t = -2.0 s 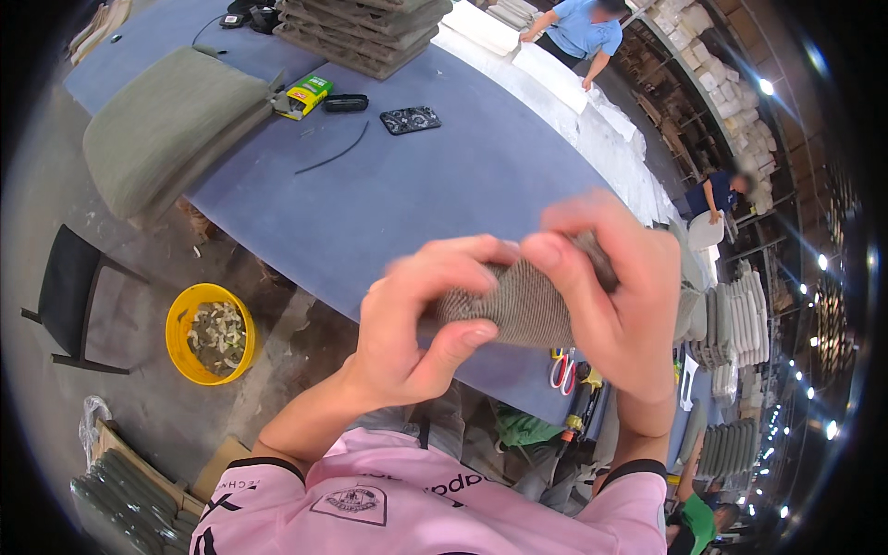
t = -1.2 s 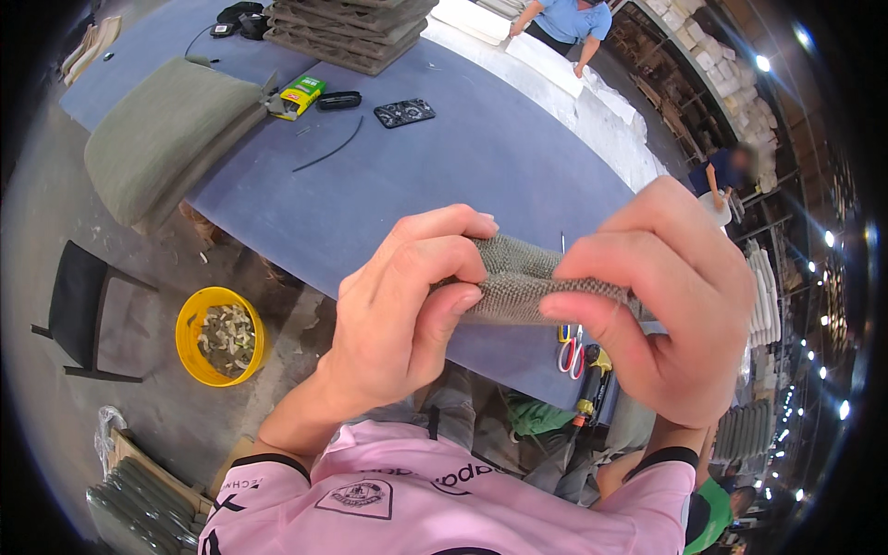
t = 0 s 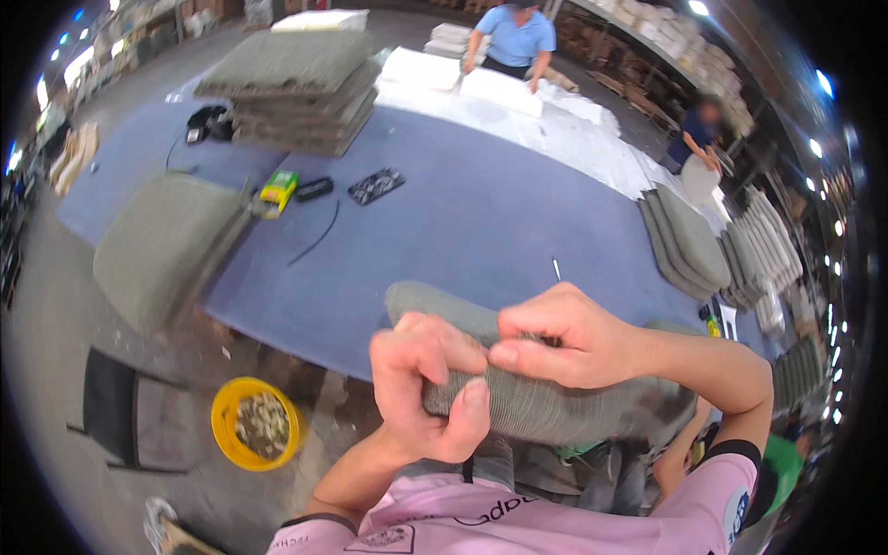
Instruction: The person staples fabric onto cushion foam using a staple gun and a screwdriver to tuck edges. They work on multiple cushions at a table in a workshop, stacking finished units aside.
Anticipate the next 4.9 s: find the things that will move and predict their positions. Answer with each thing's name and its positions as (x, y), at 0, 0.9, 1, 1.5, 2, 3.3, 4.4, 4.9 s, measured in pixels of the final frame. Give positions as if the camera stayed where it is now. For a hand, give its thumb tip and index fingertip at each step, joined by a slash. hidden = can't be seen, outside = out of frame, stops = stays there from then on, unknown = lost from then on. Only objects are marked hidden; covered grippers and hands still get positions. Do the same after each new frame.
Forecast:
olive-green fabric-covered cushion: (534, 395) (521, 310) (522, 301) (533, 291) (539, 376) (516, 365) (508, 343) (516, 349)
yellow and blue screwdriver: (559, 277) (559, 277) (559, 277) (559, 277) (561, 319) (774, 284) (701, 311) (675, 265)
left hand: (486, 381)/(440, 361) (614, 292)/(586, 279) (609, 295)/(585, 289) (585, 300)/(591, 287) (583, 357)/(598, 329) (587, 352)/(593, 325) (592, 332)/(577, 310) (590, 340)/(591, 305)
right hand: (494, 357)/(524, 357) (578, 305)/(559, 332) (566, 310)/(549, 340) (562, 318)/(553, 346) (566, 324)/(573, 322) (755, 282)/(740, 261) (718, 311)/(705, 269) (691, 262)/(670, 256)

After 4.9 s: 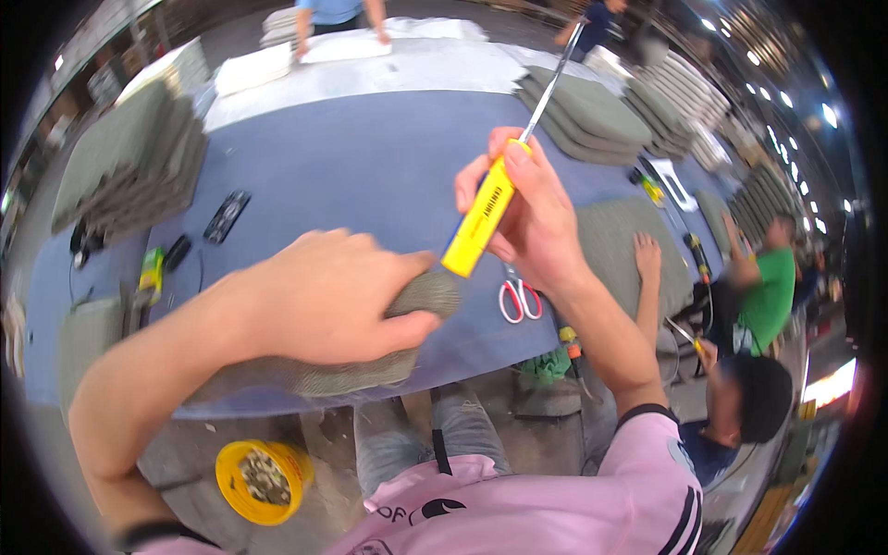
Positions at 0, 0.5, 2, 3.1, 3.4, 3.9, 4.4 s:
olive-green fabric-covered cushion: (326, 368) (326, 299) (284, 392) (360, 382) (357, 384) (360, 379) (362, 373)
yellow and blue screwdriver: (515, 153) (436, 266) (436, 265) (436, 265) (449, 266) (552, 293) (567, 309)
yellow and black pneumatic staple gun: (565, 330) (565, 330) (476, 360) (538, 280) stops
left hand: (414, 317)/(416, 261) (376, 189)/(394, 171) (385, 283)/(410, 230) (382, 268)/(374, 254) (359, 267)/(356, 257) stops
right hand: (521, 142)/(487, 148) (449, 269)/(463, 258) (440, 358)/(465, 280) (486, 275)/(502, 252) (450, 278)/(462, 264) (539, 289)/(543, 283) (558, 301)/(560, 296)

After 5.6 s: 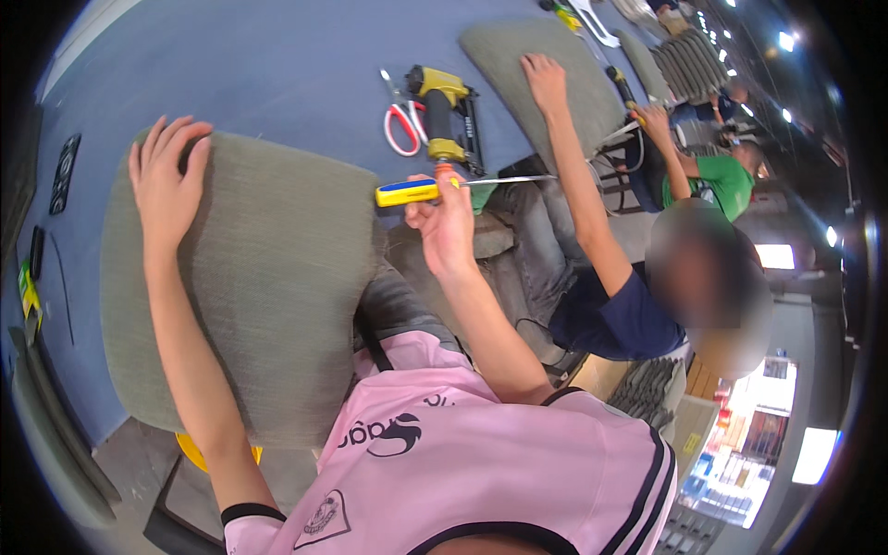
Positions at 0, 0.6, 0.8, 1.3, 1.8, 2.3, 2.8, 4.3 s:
yellow and blue screwdriver: (451, 185) (491, 188) (481, 193) (461, 179) (460, 173) (449, 172) (452, 164) (489, 233)
left hand: (204, 141)/(202, 131) (202, 144)/(201, 131) (201, 147)/(200, 133) (208, 143)/(206, 130) (209, 143)/(207, 130) (210, 143)/(208, 130) (210, 143)/(208, 129) (374, 188)/(362, 171)
right hand: (450, 176)/(445, 177) (490, 176)/(483, 178) (482, 182)/(474, 183) (461, 172)/(453, 169) (446, 165)/(446, 157) (453, 167)/(454, 154) (449, 161)/(445, 150) (485, 225)/(473, 219)

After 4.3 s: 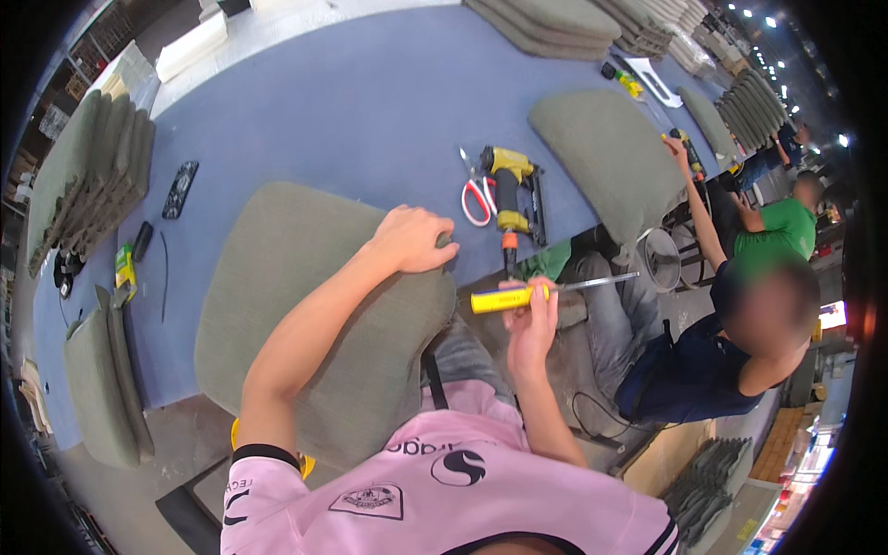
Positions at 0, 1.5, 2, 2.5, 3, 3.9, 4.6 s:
olive-green fabric-covered cushion: (322, 312) (269, 276) (266, 275) (267, 276) (266, 276) (261, 268) (289, 327)
yellow and blue screwdriver: (541, 291) (416, 256) (435, 263) (423, 284) (433, 325) (455, 221) (466, 183)
left hand: (450, 249)/(441, 235) (236, 203)/(237, 192) (237, 206)/(236, 193) (244, 211)/(239, 194) (246, 213)/(240, 194) (222, 196)/(214, 186) (185, 263)/(184, 273)
right hand: (540, 285)/(531, 280) (431, 241)/(421, 243) (444, 250)/(439, 250) (427, 280)/(425, 275) (428, 322)/(438, 305) (451, 248)/(459, 235) (391, 363)/(399, 389)

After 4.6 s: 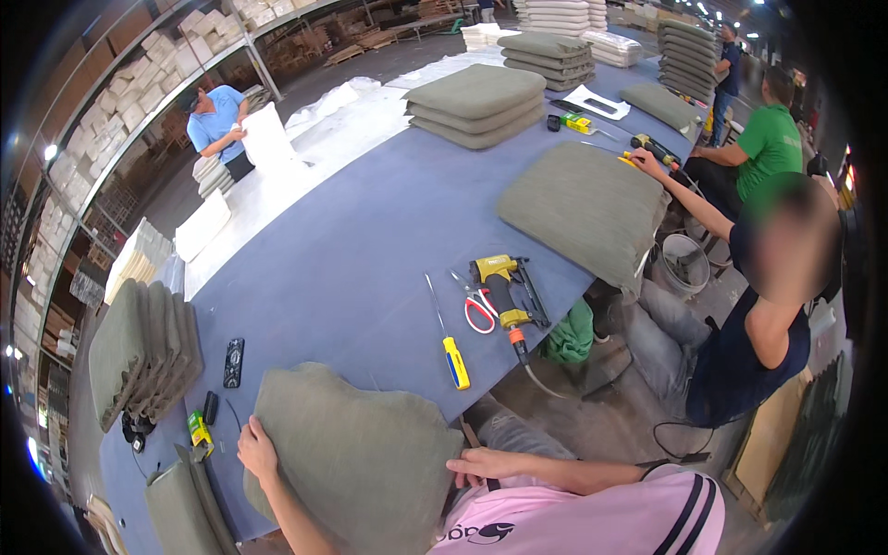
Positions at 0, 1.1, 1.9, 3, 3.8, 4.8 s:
olive-green fabric-covered cushion: (354, 458) (360, 379) (377, 405) (384, 395) stops
yellow and black pneumatic staple gun: (505, 290) (505, 290) (505, 290) (505, 290) (533, 326) (493, 464)
left hand: (251, 421)/(252, 429) (328, 414)/(316, 399) (408, 495)/(375, 477) (463, 452)/(452, 444) (451, 445)/(439, 448) (450, 447)/(436, 449)
right hand: (448, 466)/(465, 485) (494, 450)/(487, 443) (468, 487)/(467, 482) (465, 441)/(482, 452) (531, 352)/(530, 329) (506, 475)/(483, 453)

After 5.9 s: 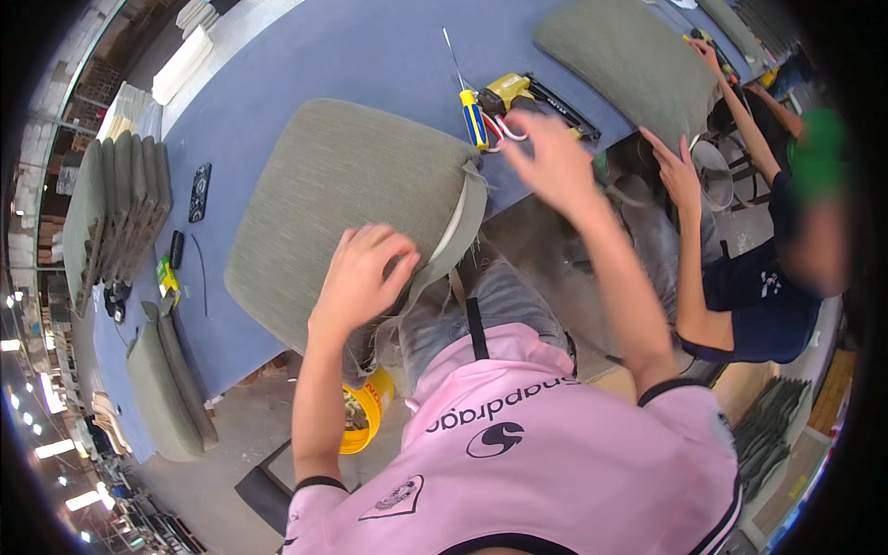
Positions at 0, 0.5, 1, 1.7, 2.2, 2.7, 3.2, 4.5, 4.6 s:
olive-green fabric-covered cushion: (347, 215) (340, 215) (342, 221) (344, 224) (346, 220) (324, 211) (304, 143) stops
yellow and black pneumatic staple gun: (534, 108) (534, 108) (534, 108) (551, 209) (495, 248) (497, 183) (537, 90) stops
left hand: (412, 262)/(405, 258) (454, 266)/(428, 238) (451, 226)/(434, 228) (448, 212)/(429, 222) (448, 211)/(426, 221) (412, 204)/(407, 203) (391, 294)/(432, 277) (530, 295)/(601, 217) (544, 308)/(614, 234)
right hand: (505, 149)/(516, 130) (449, 223)/(456, 246) (468, 195)/(479, 204) (535, 230)/(524, 215) (499, 269)/(492, 229) (492, 203)/(495, 182) (500, 124)/(519, 92) (509, 123)/(519, 92) (514, 124)/(524, 93)

